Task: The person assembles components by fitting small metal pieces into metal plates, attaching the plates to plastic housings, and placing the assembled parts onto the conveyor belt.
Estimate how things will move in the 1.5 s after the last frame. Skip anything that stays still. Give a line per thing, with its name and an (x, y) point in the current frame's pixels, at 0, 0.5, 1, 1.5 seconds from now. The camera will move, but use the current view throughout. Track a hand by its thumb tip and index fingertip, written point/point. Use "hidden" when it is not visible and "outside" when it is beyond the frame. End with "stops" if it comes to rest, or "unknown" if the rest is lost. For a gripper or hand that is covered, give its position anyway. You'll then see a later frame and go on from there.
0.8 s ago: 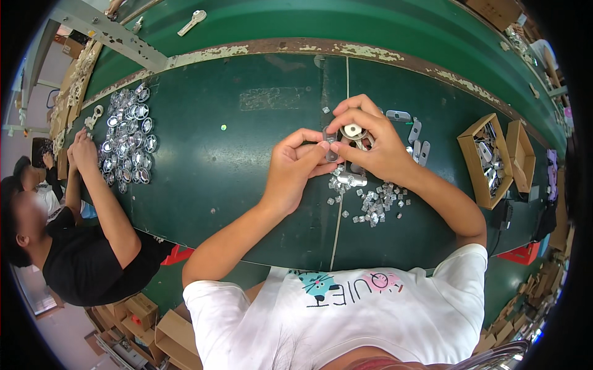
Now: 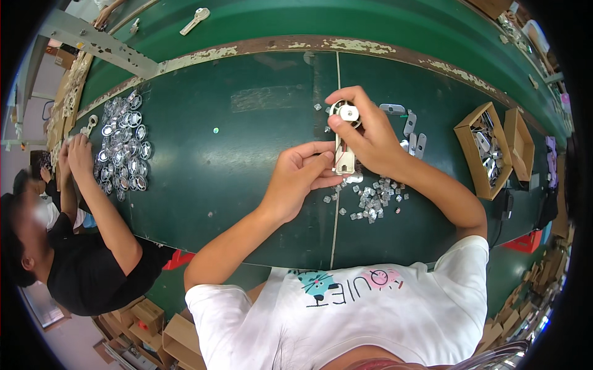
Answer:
left hand: (328, 153)/(338, 147) (330, 153)/(342, 146) (333, 157)/(336, 146) (330, 160)/(316, 129)
right hand: (330, 121)/(332, 106) (327, 126)/(329, 111) (339, 135)/(332, 123) (337, 138)/(328, 122)

